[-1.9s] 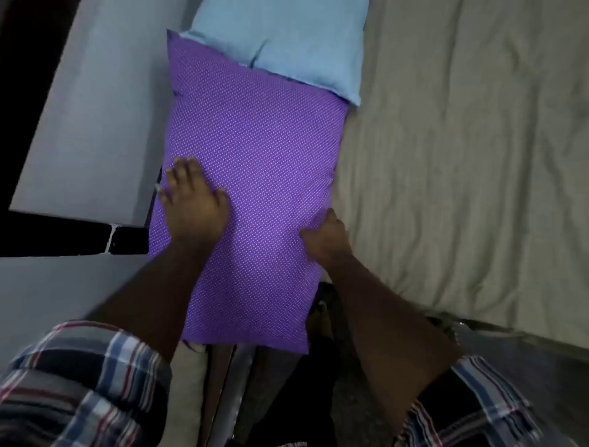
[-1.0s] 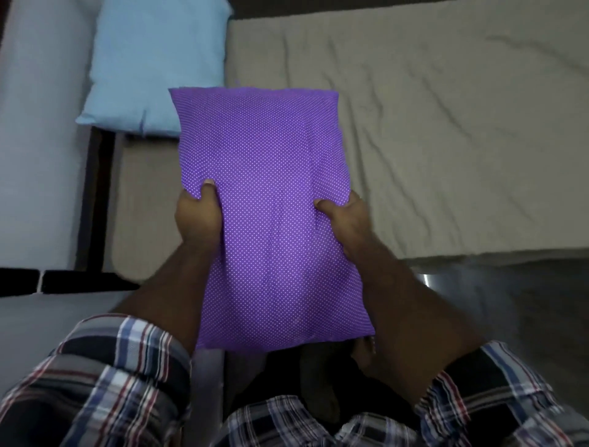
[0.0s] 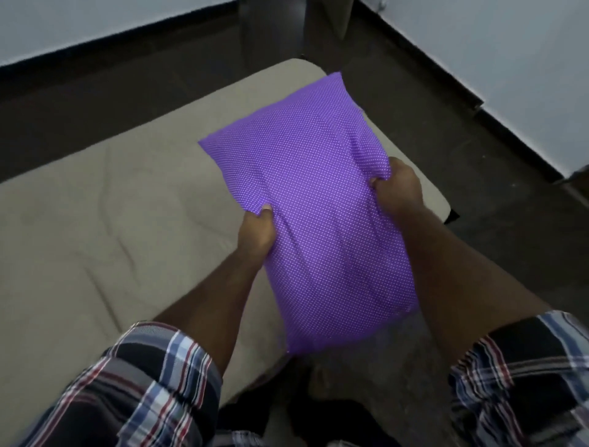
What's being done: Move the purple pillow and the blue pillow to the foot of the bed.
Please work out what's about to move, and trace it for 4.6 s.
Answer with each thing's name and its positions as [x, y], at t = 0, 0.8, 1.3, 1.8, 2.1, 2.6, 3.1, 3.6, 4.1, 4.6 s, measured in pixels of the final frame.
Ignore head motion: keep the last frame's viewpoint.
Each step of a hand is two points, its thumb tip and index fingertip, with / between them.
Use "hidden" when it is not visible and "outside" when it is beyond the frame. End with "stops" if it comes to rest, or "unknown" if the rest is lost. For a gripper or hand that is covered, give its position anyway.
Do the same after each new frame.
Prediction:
purple dotted pillow: [320, 207] [379, 165] [373, 184] stops
light blue pillow: outside outside outside outside outside outside outside outside outside [166, 195]
left hand: [264, 202]/[259, 204] [365, 173]/[346, 154] [302, 197]/[284, 175] [72, 334]/[37, 310] outside outside outside outside outside [93, 283]/[99, 267]
right hand: [377, 175]/[375, 169] [385, 173]/[393, 151] [327, 197]/[328, 170] [100, 327]/[93, 281] outside outside outside outside outside [119, 224]/[113, 200]

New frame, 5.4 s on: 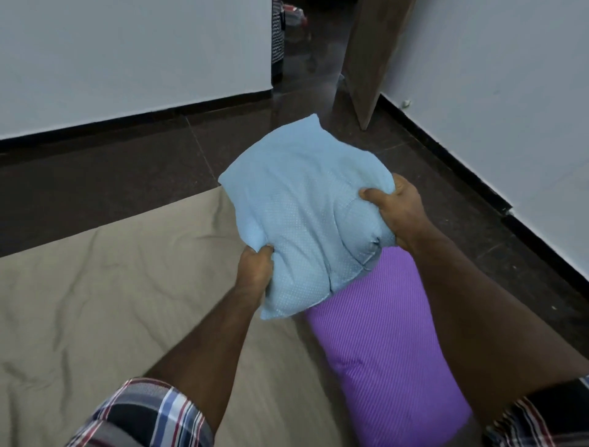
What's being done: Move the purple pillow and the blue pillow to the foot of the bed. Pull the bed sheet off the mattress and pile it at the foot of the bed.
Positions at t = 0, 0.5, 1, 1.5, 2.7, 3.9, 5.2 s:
light blue pillow: [306, 210] [322, 210] [312, 212] stops
beige bed sheet: [92, 323] [92, 323] [92, 323] [92, 323] [92, 323] outside [61, 387]
left hand: [271, 248]/[272, 243] [317, 254]/[297, 234] [295, 262]/[279, 238] outside/[53, 419] outside outside outside
right hand: [362, 191]/[371, 180] [353, 246]/[361, 219] [338, 250]/[345, 216] outside/[137, 391] outside outside outside

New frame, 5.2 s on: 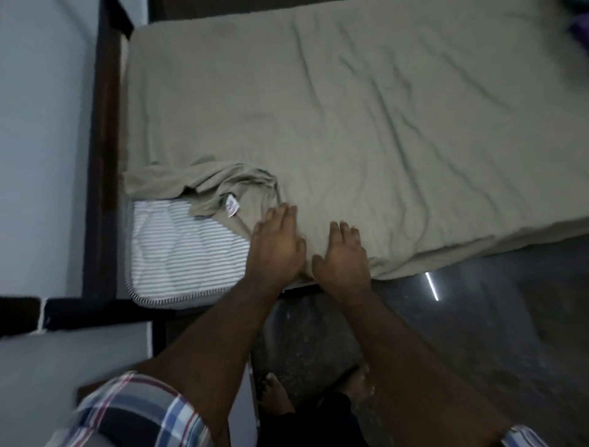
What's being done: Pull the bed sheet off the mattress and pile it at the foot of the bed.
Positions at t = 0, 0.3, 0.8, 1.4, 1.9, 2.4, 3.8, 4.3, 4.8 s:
purple dotted pillow: [581, 30] [581, 30] [581, 30] [581, 30] [581, 30] outside outside stops
beige bed sheet: [368, 129] [368, 129] [368, 129] [368, 129] [368, 129] [368, 129] outside outside outside
left hand: [299, 240]/[288, 214] [449, 211]/[448, 177] outside outside outside outside outside outside outside
right hand: [313, 253]/[336, 223] [450, 241]/[474, 212] outside outside outside outside outside outside outside

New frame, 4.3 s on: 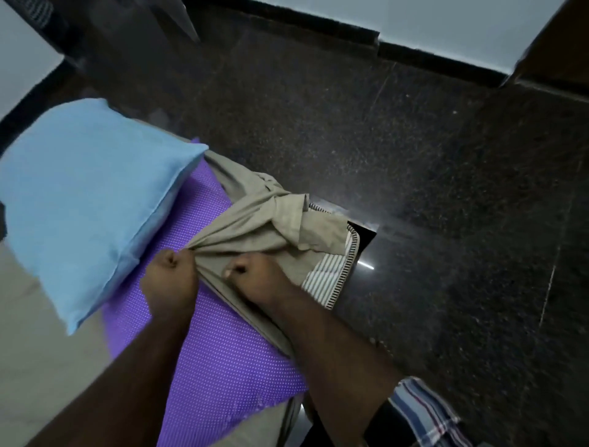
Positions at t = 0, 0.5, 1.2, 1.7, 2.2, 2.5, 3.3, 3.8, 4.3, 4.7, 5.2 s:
purple dotted pillow: [198, 323] [198, 323] [198, 323] [198, 323] [198, 323] [198, 323] [167, 282] [166, 241] stops
light blue pillow: [92, 198] [92, 198] [92, 198] [92, 198] [92, 198] [98, 203] [102, 440] stops
beige bed sheet: [258, 230] [258, 228] outside outside outside outside outside outside outside outside outside
left hand: [183, 255]/[183, 272] [231, 259]/[223, 233] [303, 105]/[269, 93] [212, 61]/[180, 60] [92, 120]/[57, 133] [78, 149]/[77, 153] [68, 215]/[59, 227] [82, 116]/[99, 135] [90, 129]/[105, 135] [68, 114]/[80, 109] [50, 156]/[73, 170]
right hand: [228, 276]/[226, 275] [262, 267]/[275, 238] [323, 117]/[311, 94] [241, 69]/[226, 68] [129, 101]/[154, 115] [88, 140]/[93, 146] [89, 186]/[76, 192] [86, 102]/[88, 110] [95, 110]/[95, 119] [88, 116]/[90, 121] [54, 124]/[50, 136]

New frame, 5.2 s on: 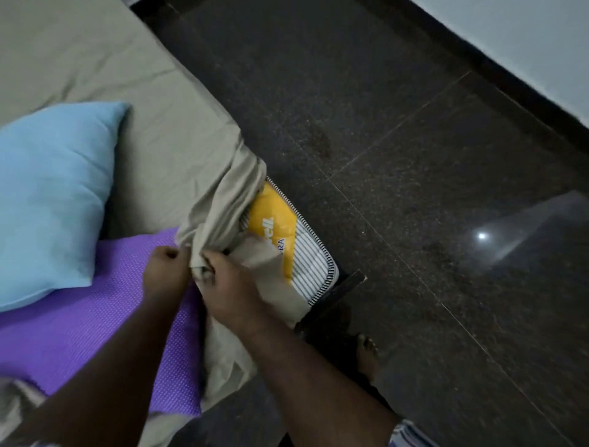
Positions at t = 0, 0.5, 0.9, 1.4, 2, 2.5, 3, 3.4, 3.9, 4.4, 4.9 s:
beige bed sheet: [156, 129] [63, 81] [63, 81] [63, 81] [63, 81] [63, 81] [63, 81] outside outside outside [13, 13]
left hand: [189, 250]/[186, 260] [228, 240]/[203, 217] [259, 139]/[229, 120] outside outside outside outside outside outside outside outside
right hand: [201, 275]/[206, 258] [236, 241]/[247, 214] [271, 121]/[269, 109] outside outside outside outside outside outside outside outside

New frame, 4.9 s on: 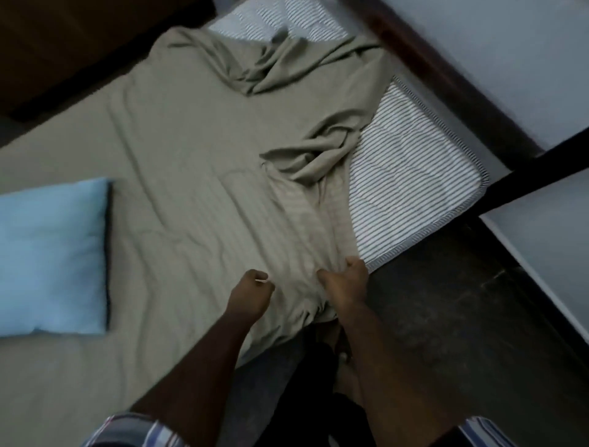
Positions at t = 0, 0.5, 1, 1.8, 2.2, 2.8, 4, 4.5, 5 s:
light blue pillow: [46, 258] [46, 258] [46, 258] [46, 258] [46, 258] [46, 258] outside outside outside
beige bed sheet: [184, 203] [156, 253] [118, 294] [47, 301] [42, 293] [92, 220] outside [1, 270] [26, 261]
left hand: [273, 284]/[269, 279] [218, 371]/[226, 379] [141, 395]/[146, 383] [12, 428]/[3, 406] [36, 435]/[29, 420] [29, 305]/[40, 305] outside outside outside
right hand: [314, 271]/[344, 264] [240, 340]/[242, 341] [206, 360]/[187, 348] [133, 374]/[137, 369] [88, 402]/[110, 370] [75, 294]/[109, 267] outside outside/[6, 279] outside

